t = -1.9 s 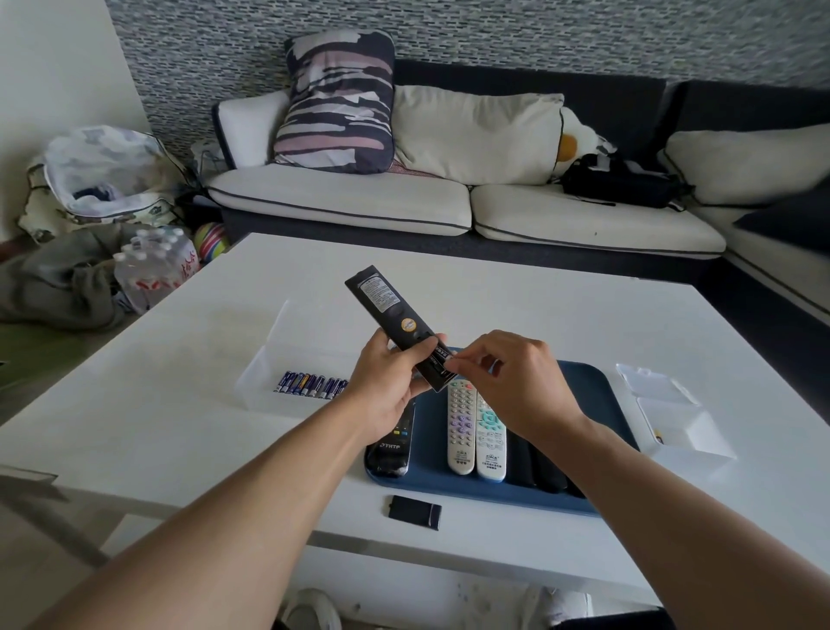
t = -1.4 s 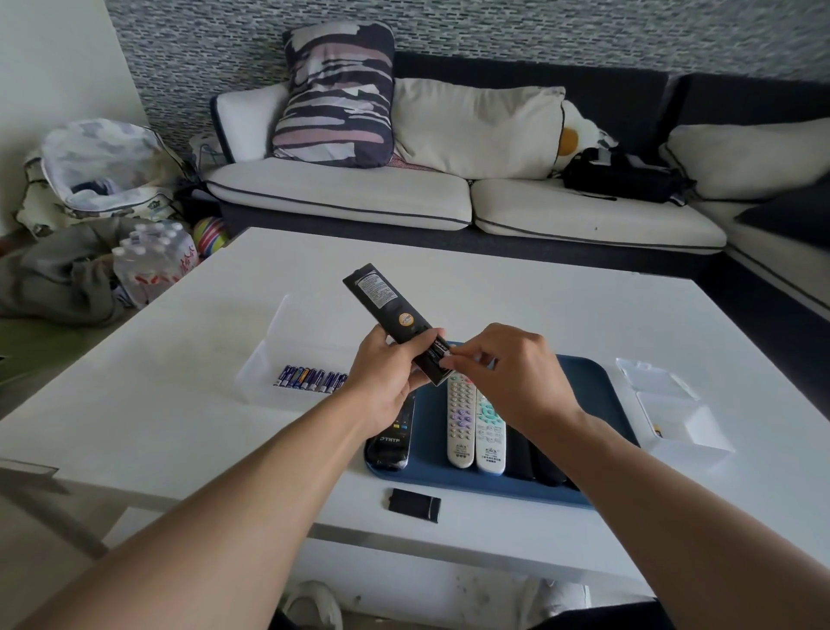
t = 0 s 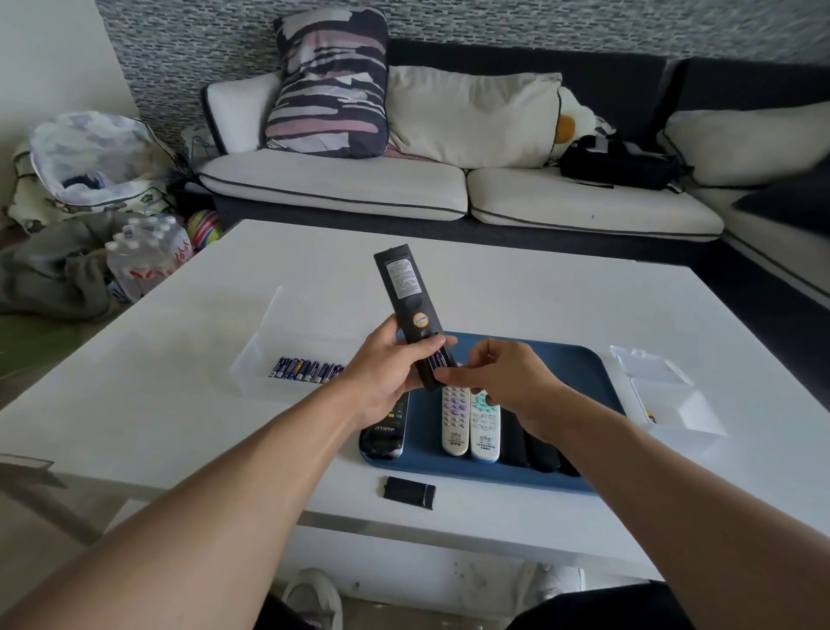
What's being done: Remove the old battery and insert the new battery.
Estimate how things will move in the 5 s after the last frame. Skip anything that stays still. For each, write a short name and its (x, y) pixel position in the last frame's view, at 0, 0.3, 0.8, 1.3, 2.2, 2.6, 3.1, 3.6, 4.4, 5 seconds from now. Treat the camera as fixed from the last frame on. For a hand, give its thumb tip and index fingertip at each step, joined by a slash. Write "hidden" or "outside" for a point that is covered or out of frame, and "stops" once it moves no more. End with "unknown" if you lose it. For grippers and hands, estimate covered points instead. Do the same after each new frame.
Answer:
rectangular remote with white face and black back: (415, 316) (396, 327) (379, 332) (358, 317) (400, 304) (402, 302) (404, 308) (459, 350) (421, 398) (423, 403)
plain black battery cover: (409, 492) (409, 492) (397, 497) (434, 381) (430, 351) (429, 342) hidden hidden hidden hidden
blue AAA battery: (437, 359) (420, 369) (407, 369) (392, 343) hidden hidden hidden hidden hidden hidden
left hand: (441, 340)/(440, 326) (423, 357)/(414, 340) (401, 362)/(402, 341) (371, 318)/(379, 315) (425, 332)/(421, 310) (405, 301)/(418, 296) (409, 307)/(428, 312) (395, 368)/(397, 351) (399, 380)/(392, 356) (414, 415)/(437, 396)
right hand: (436, 375)/(472, 372) (414, 424)/(434, 414) (407, 507)/(418, 469) (439, 396)/(444, 386) (433, 361)/(460, 365) (437, 349)/(439, 372) (446, 325)/(447, 341) (464, 357)/(468, 363) (415, 444)/(405, 408) (452, 440)/(450, 424)

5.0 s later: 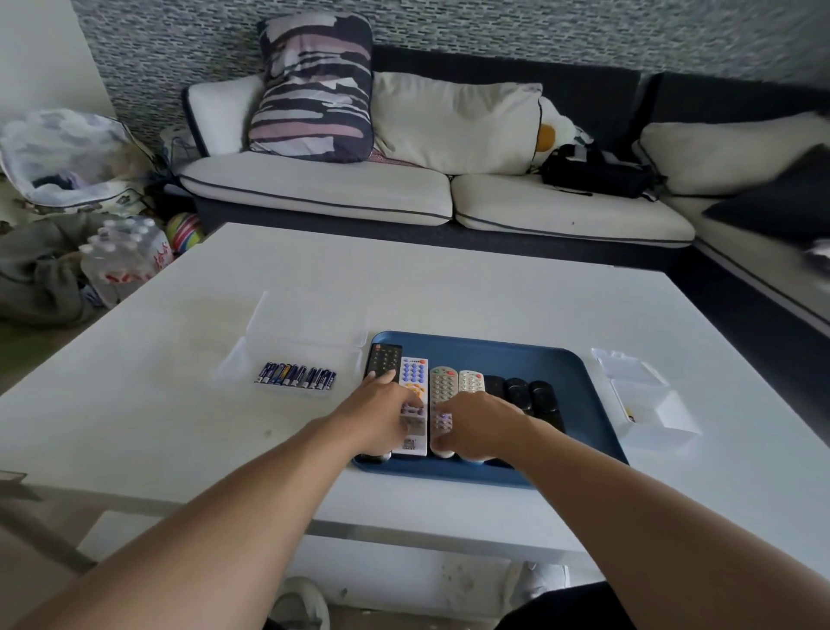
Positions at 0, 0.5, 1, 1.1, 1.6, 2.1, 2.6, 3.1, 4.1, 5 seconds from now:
rounded remote with grey face and black back: (442, 407) (443, 417) (437, 403) (437, 398) (471, 385) (419, 318) (421, 325) (421, 326) (392, 340) (419, 338)
black battery cover with white label: hidden hidden hidden hidden hidden (421, 346) (417, 352) (421, 351) (415, 501) (433, 496)
pair of dark blue batteries: hidden hidden hidden hidden hidden hidden hidden hidden (393, 356) (419, 356)
left hand: (402, 419)/(425, 400) (400, 428)/(416, 401) (399, 428)/(420, 411) (396, 424)/(420, 415) (429, 404)/(433, 383) (417, 317)/(428, 323) (406, 320)/(434, 325) (412, 321)/(439, 322) (380, 335)/(403, 339) (407, 330)/(428, 336)
right hand: (440, 442)/(437, 427) (424, 464)/(449, 417) (428, 445)/(448, 437) (439, 420)/(455, 426) (485, 394)/(483, 402) (423, 362)/(429, 368) (432, 335)/(431, 311) (430, 339)/(429, 314) (404, 508)/(419, 490) (456, 380)/(462, 384)

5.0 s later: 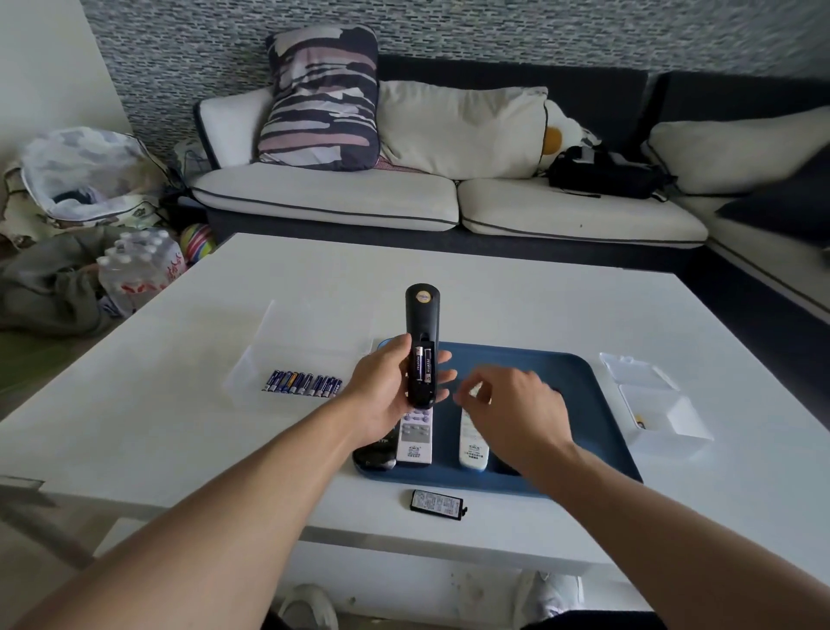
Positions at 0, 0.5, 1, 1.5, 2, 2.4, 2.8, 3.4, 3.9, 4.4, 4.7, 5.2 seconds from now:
rounded remote with grey face and black back: (421, 346) (427, 337) (434, 347) (435, 348) (430, 344) (424, 358) (430, 377) (461, 415) (464, 439) stops
pair of dark blue batteries: (423, 362) (427, 355) (432, 373) (424, 372) (420, 376) (418, 379) (500, 370) hidden hidden (574, 388) (675, 388) (652, 421)
left hand: (411, 338)/(432, 343) (416, 333)/(443, 330) (426, 341)/(446, 334) (424, 336)/(444, 353) (420, 346)/(437, 357) (410, 350)/(436, 365) (421, 370)/(436, 380) (445, 402)/(454, 408) (413, 383)/(417, 398) (465, 364)/(473, 370) (514, 370)/(520, 378) (541, 369)/(549, 374)
right hand: (460, 387)/(466, 391) (433, 355)/(425, 335) (431, 353)/(438, 341) (447, 361)/(429, 358) (422, 372)/(416, 364) (424, 388)/(409, 383) (482, 335)/(478, 350) (448, 446)/(460, 417) (438, 479)/(449, 451) (567, 403)/(546, 385) (667, 406)/(651, 388) (662, 418)/(657, 412)

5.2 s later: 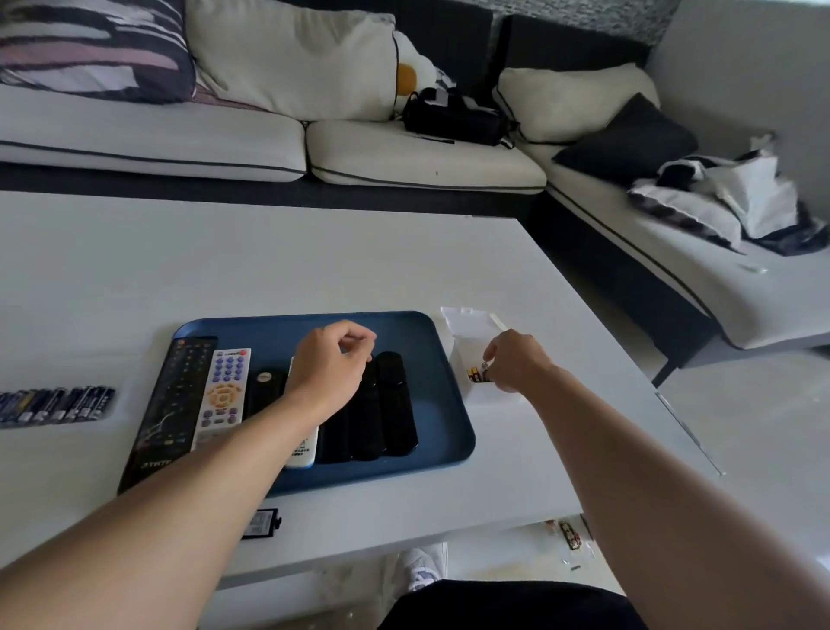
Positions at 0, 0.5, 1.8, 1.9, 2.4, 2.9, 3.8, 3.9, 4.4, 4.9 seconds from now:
rounded remote with grey face and black back: (263, 394) (263, 394) (263, 394) (263, 394) (263, 394) (263, 394) (262, 427) (261, 426) (211, 349) (183, 343)
blue AAA battery: hidden hidden (92, 401) (92, 402) (73, 410) (270, 342) hidden hidden hidden (278, 330)
blue AAA battery: hidden hidden (104, 400) (104, 403) (85, 406) (278, 341) hidden hidden hidden (294, 340)
left hand: (369, 337)/(377, 341) (330, 332)/(340, 334) outside outside outside (147, 355)/(138, 315) (260, 463)/(235, 365) (259, 465)/(231, 370) (209, 334)/(220, 345) (181, 327)/(199, 333)
right hand: (496, 366)/(493, 359) (506, 361)/(498, 353) (123, 380)/(94, 396) (120, 387)/(88, 399) (90, 397)/(78, 405) (256, 327)/(249, 312) (252, 367)/(281, 371) (242, 356)/(271, 358) (256, 289)/(263, 304) (269, 315)/(255, 316)

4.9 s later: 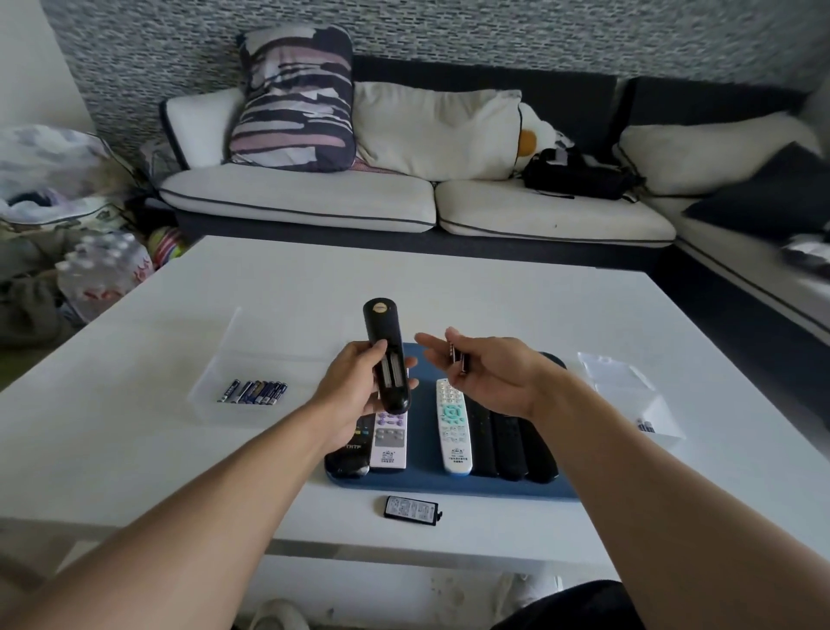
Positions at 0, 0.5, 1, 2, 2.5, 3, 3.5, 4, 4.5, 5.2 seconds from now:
rounded remote with grey face and black back: (386, 355) (401, 346) (420, 352) (390, 343) (399, 346) (392, 332) (407, 340) (407, 354) (382, 356) (387, 344)
black battery cover with white label: (411, 510) (411, 510) (411, 510) (411, 510) (411, 510) (411, 510) (411, 510) (411, 510) (407, 510) (423, 411)
blue AAA battery: (453, 353) (414, 348) (416, 365) (400, 359) (406, 363) hidden hidden hidden (385, 373) (385, 359)
blue AAA battery: (464, 362) hidden hidden (464, 359) (427, 347) (411, 352) (418, 360) (417, 369) (393, 373) (394, 360)
left hand: (385, 342)/(392, 349) (400, 331)/(409, 338) (412, 342)/(428, 345) (397, 346)/(400, 346) (402, 351)/(411, 350) (399, 339)/(403, 337) (412, 351)/(417, 342) (416, 362)/(412, 354) (391, 363)/(391, 358) (384, 334)/(397, 342)
right hand: (447, 340)/(436, 340) (421, 334)/(424, 336) (412, 356)/(413, 343) (453, 340)/(451, 336) (436, 335)/(436, 332) (423, 359)/(420, 342) (419, 382)/(436, 362) (414, 382)/(433, 374) (414, 524)/(438, 483) (422, 418)/(441, 409)

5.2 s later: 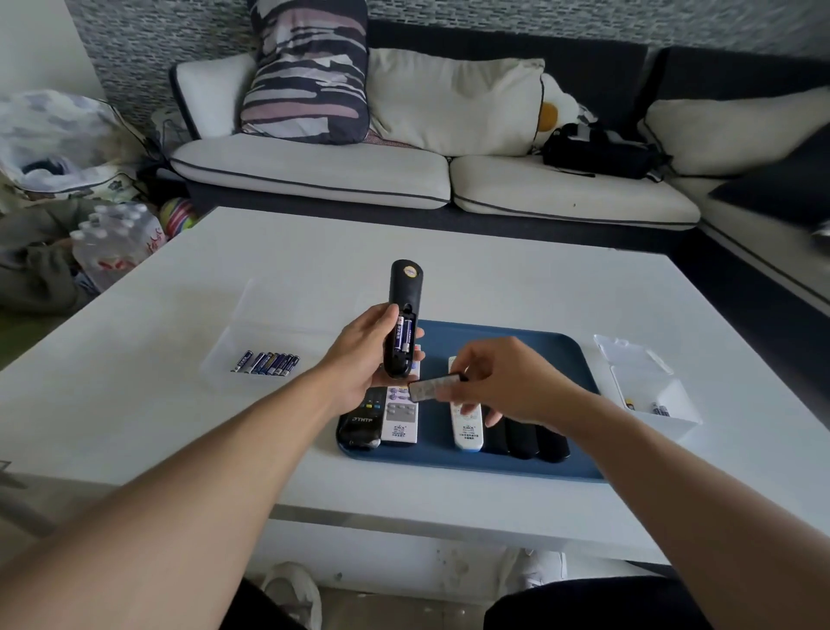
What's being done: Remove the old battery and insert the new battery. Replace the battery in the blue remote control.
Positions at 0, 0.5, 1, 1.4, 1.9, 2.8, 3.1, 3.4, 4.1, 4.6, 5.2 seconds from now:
rounded remote with grey face and black back: (402, 318) (425, 329) (425, 331) (428, 330) (431, 327) (447, 328) (442, 331) (408, 326) (457, 345) (438, 389) (435, 399)
black battery cover with white label: (436, 387) (458, 333) (460, 326) (454, 325) (439, 334) (442, 350) (437, 348) hidden hidden hidden hidden
blue AAA battery: (398, 334) (418, 343) (417, 346) (422, 346) hidden hidden hidden hidden hidden hidden hidden
blue AAA battery: (407, 335) (427, 344) (425, 348) (428, 347) hidden hidden hidden hidden hidden hidden hidden
left hand: (398, 308)/(411, 317) (420, 313)/(438, 319) (419, 331)/(442, 328) (419, 331)/(445, 332) (423, 320)/(445, 323) (433, 320)/(456, 316) (433, 328)/(450, 316) (434, 329)/(429, 331) (402, 365)/(408, 342) (395, 398)/(406, 391) (417, 406)/(415, 387)
right hand: (436, 393)/(455, 385) (460, 323)/(461, 306) (464, 316)/(470, 303) (458, 315)/(462, 300) (439, 324)/(443, 302) (437, 340)/(468, 311) (440, 339)/(450, 337) (443, 341)/(446, 336) (452, 357)/(451, 337) (432, 426)/(419, 385) (463, 407)/(436, 391)

